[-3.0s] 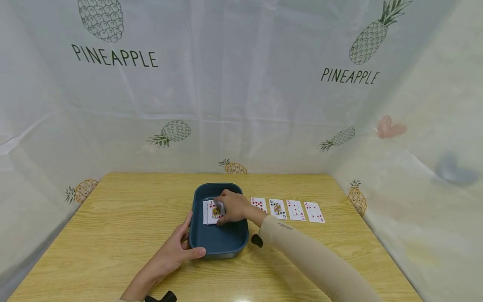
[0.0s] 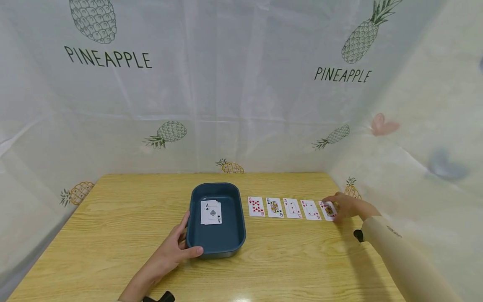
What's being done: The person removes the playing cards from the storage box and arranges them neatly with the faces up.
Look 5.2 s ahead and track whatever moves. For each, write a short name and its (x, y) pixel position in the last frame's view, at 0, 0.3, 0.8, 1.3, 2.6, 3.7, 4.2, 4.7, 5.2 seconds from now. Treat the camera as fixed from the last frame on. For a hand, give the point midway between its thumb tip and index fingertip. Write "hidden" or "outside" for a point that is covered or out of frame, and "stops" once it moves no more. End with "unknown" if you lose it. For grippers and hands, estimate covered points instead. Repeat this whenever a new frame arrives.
ace of spades card: (212, 213) (212, 213) (212, 213) (212, 213) (211, 212) (252, 207) (261, 225) (258, 234) (258, 233)
right hand: (332, 214) (332, 213) (300, 192) (228, 205) (212, 216) (254, 210) (265, 230) (263, 238) (262, 239)

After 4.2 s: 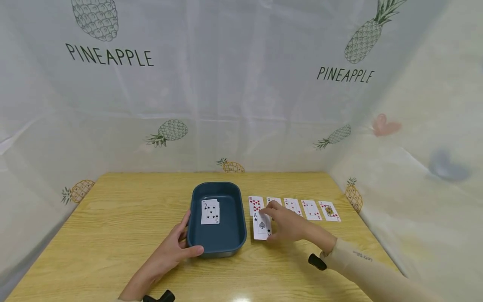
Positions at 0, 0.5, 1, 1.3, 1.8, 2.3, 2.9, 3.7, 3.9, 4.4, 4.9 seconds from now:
five of spades card: (211, 212) (211, 212) (211, 212) (211, 212) (211, 212) (211, 212) (211, 212) (209, 212) (210, 210) (223, 203) (270, 218)
right hand: (265, 229) (264, 237) (263, 238) (263, 237) (262, 232) (232, 209) (211, 214) (209, 214) (210, 213) (224, 205) (271, 221)

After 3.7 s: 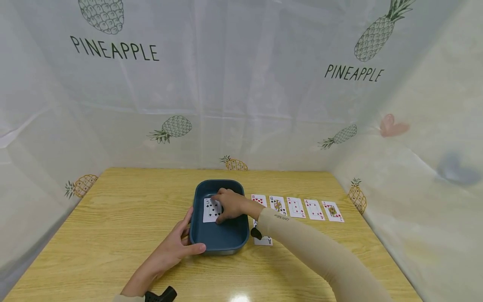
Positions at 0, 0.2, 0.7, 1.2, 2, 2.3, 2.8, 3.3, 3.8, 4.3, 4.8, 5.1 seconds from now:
five of spades card: (213, 210) (214, 208) (228, 201) (275, 218) (285, 233) stops
right hand: (212, 212) (213, 211) (227, 204) (275, 220) (287, 237) (285, 237) (285, 236) (274, 213) (226, 206) (212, 211) stops

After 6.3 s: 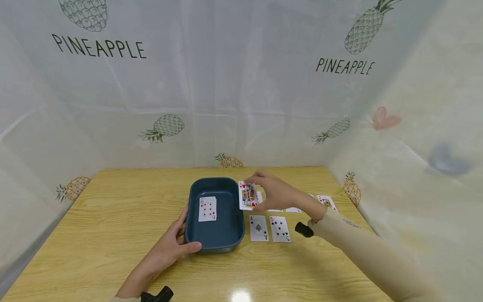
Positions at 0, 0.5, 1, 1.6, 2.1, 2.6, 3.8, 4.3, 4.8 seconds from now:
king of hearts card: (248, 195) (289, 211) (302, 226) (300, 229) stops
right hand: (249, 199) (291, 214) (305, 231) (302, 234) (303, 233) (301, 233) (210, 206) (204, 211) (205, 213)

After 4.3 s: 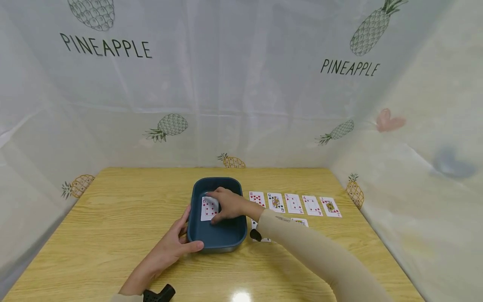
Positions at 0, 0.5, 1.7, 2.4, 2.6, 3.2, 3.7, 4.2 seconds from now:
six of diamonds card: (210, 208) (210, 210) (263, 197) (322, 227) (323, 231) stops
right hand: (207, 211) (208, 212) (264, 201) (325, 231) (325, 234) (324, 236) (295, 207) (222, 204)

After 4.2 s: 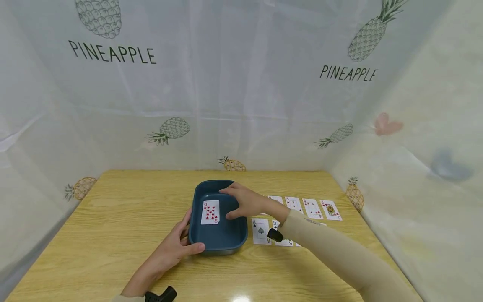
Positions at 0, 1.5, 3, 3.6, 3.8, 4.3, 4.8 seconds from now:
nine of hearts card: (211, 212) (212, 207) (305, 207) (338, 224) (341, 228) (344, 236) (341, 232)
right hand: (223, 206) (211, 209) (307, 210) (341, 229) (345, 233) (348, 241) (342, 231)

